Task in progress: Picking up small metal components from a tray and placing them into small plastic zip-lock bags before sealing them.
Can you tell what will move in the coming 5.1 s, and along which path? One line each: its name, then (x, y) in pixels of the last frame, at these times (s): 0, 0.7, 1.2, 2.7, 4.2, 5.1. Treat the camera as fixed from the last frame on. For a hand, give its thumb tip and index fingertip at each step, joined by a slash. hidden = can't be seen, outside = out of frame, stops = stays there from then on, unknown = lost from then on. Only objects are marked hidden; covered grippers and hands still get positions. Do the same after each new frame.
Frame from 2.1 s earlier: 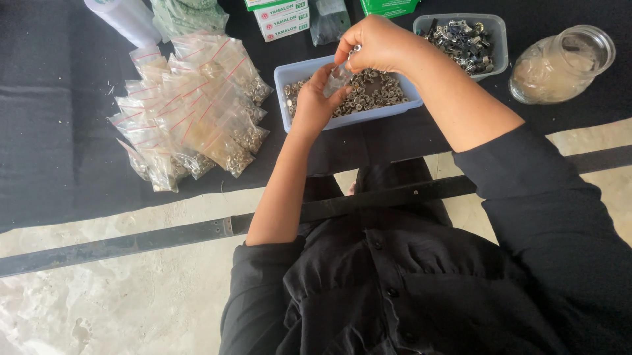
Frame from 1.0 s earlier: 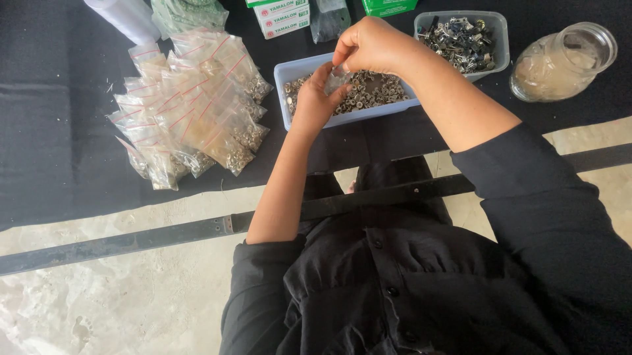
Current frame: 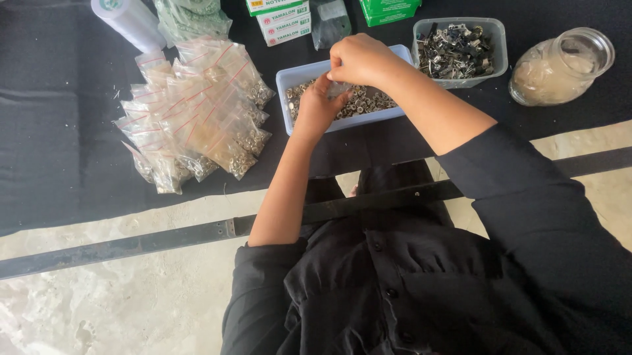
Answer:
pinch of small silver metal components: hidden hidden hidden hidden (380, 86) (346, 57)
left hand: (349, 93)/(340, 76) (348, 93)/(342, 77) (347, 94)/(334, 64) (340, 85)/(327, 65) (337, 89)/(328, 68) (345, 91)/(337, 68)
right hand: (331, 76)/(339, 77) (340, 69)/(347, 83) (341, 73)/(338, 75) (582, 60)/(562, 70) (374, 81)/(367, 77) (350, 71)/(334, 70)

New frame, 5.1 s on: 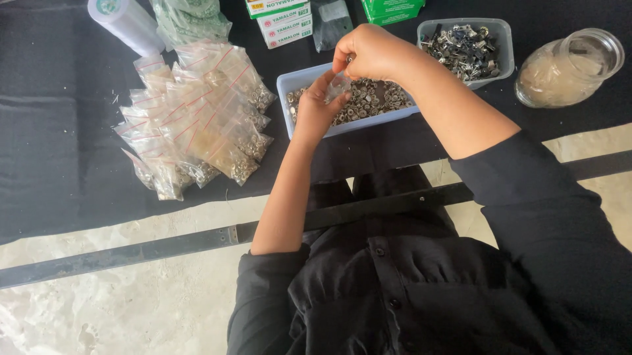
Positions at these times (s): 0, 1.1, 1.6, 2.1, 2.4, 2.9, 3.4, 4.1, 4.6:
small clear zip-lock bag with red seal: (338, 88) (335, 90) (338, 91) (353, 92) (349, 84) (377, 105) (380, 147) (249, 162) (195, 171)
left hand: (348, 94)/(340, 71) (348, 93)/(341, 75) (342, 89)/(330, 58) (364, 109)/(368, 104) (362, 108)/(368, 94) (379, 130)/(387, 121) (389, 164)/(389, 151) (260, 167)/(262, 162) (185, 167)/(188, 163)
right hand: (354, 75)/(338, 74) (339, 74)/(326, 81) (372, 78)/(340, 79) (358, 64)/(358, 69) (374, 62)/(363, 41) (393, 74)/(385, 70) (389, 138)/(391, 138) (383, 177)/(380, 172) (392, 180)/(388, 177)

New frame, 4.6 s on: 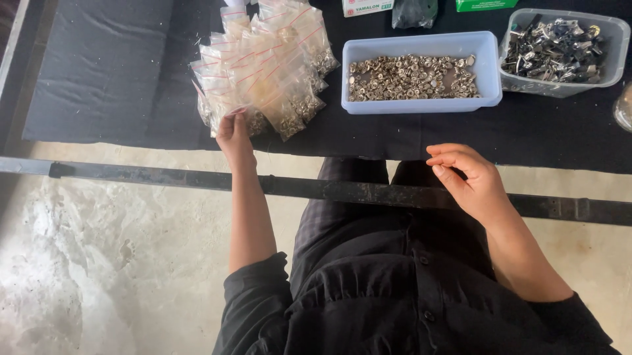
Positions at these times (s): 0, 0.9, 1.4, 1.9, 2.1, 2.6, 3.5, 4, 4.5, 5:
small yellowish zip-lock bag: hidden hidden hidden hidden outside outside (447, 164) (460, 162) (438, 183) (413, 197)
left hand: (239, 112)/(243, 109) (243, 122)/(218, 111) (252, 139)/(230, 122) (247, 138)/(233, 119) (244, 137)/(227, 122) (319, 114)/(312, 85) (429, 149)/(446, 142) (448, 162)/(447, 157) (443, 177)/(443, 164) (429, 189)/(428, 182)
right hand: (433, 166)/(430, 163) outside outside outside outside outside (477, 171)/(488, 136) (490, 170)/(494, 154) (451, 176)/(443, 171) (428, 192)/(417, 186)

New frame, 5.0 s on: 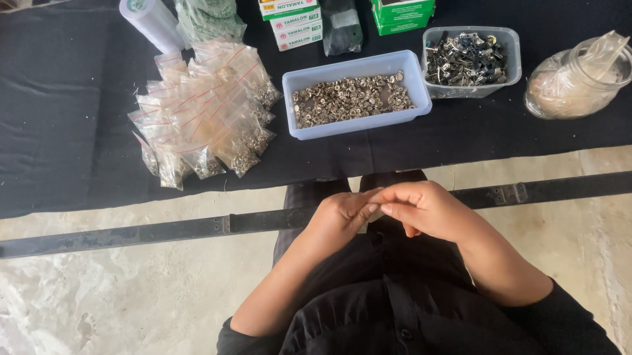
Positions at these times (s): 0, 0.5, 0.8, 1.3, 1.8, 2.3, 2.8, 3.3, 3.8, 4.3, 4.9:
small yellowish zip-lock bag: (371, 216) (369, 229) (359, 228) (339, 226) (332, 207) (332, 208) (333, 210) (327, 204) (318, 75) (334, 86) (333, 84)
pinch of small silver metal components: hidden hidden hidden hidden hidden hidden hidden (355, 95) (360, 89) (366, 67) (349, 63)
left hand: (383, 206)/(382, 199) (369, 231)/(379, 214) (362, 245)/(375, 214) (353, 235)/(367, 210) (336, 215)/(345, 187) (335, 217)/(344, 188) (330, 216)/(342, 193) (326, 207)/(336, 185) (326, 79)/(317, 60) (343, 96)/(336, 72) (344, 94)/(337, 73)
right hand: (384, 208)/(374, 204) (372, 243)/(380, 253) (353, 243)/(365, 239) (347, 235)/(351, 236) (335, 98)/(327, 95) (333, 128)/(333, 121) (360, 121)/(348, 91) (349, 92)/(345, 84) (364, 91)/(359, 80) (361, 79)/(357, 71) (345, 77)/(339, 68)

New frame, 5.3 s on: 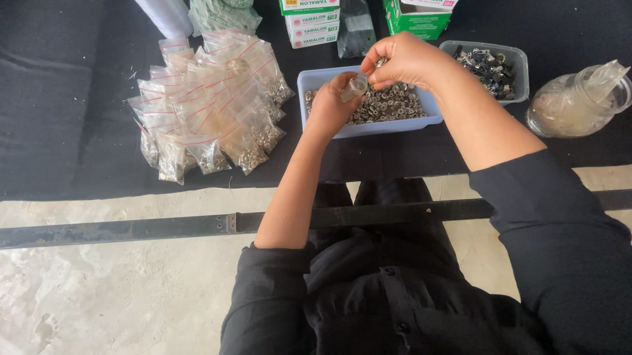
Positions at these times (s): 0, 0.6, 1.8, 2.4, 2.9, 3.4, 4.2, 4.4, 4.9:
small yellowish zip-lock bag: (354, 88) (354, 88) (354, 89) (354, 88) (352, 87) (334, 78) (346, 87) stops
pinch of small silver metal components: (379, 64) (375, 65) (365, 75) hidden hidden hidden hidden hidden hidden
pinch of small silver metal components: hidden hidden hidden hidden hidden hidden (390, 83) (383, 79) (369, 65)
left hand: (363, 98)/(357, 76) (362, 98)/(357, 77) (362, 99)/(358, 79) (360, 99)/(357, 79) (360, 96)/(354, 76) (343, 80)/(334, 67) (356, 96)/(349, 78) stops
right hand: (370, 81)/(363, 71) (371, 79)/(362, 76) (368, 78)/(358, 75) (370, 78)/(355, 75) (363, 68)/(354, 65) (357, 124)/(341, 112) (388, 81)/(383, 76) (382, 83)/(375, 72) (362, 74)/(357, 67)

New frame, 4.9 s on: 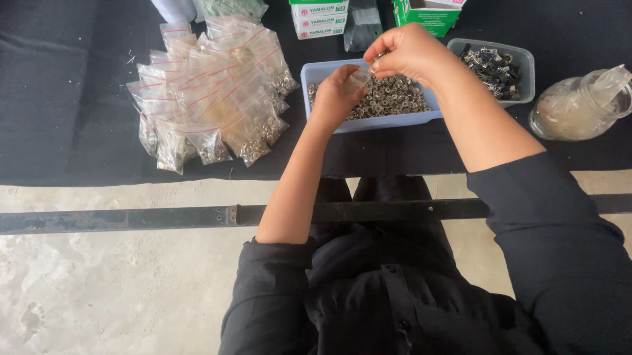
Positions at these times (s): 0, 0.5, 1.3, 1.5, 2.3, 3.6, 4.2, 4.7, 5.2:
small yellowish zip-lock bag: (357, 79) (357, 79) (357, 79) (356, 80) (355, 81) (398, 142) (408, 154) (400, 153) (385, 162)
pinch of small silver metal components: (379, 58) (372, 56) (368, 65) hidden hidden hidden hidden hidden hidden
left hand: (366, 90)/(359, 70) (366, 88)/(359, 70) (365, 89)/(357, 69) (365, 88)/(357, 68) (365, 89)/(357, 68) (404, 127)/(401, 88) (419, 176)/(418, 164) (413, 175)/(412, 171) (398, 169)/(404, 159)
right hand: (372, 67)/(367, 60) (365, 65)/(361, 58) (372, 69)/(360, 64) (369, 65)/(357, 64) (368, 61)/(345, 59) (410, 120)/(413, 122) (421, 144)/(425, 140) (402, 152)/(407, 152) (392, 153)/(392, 151)

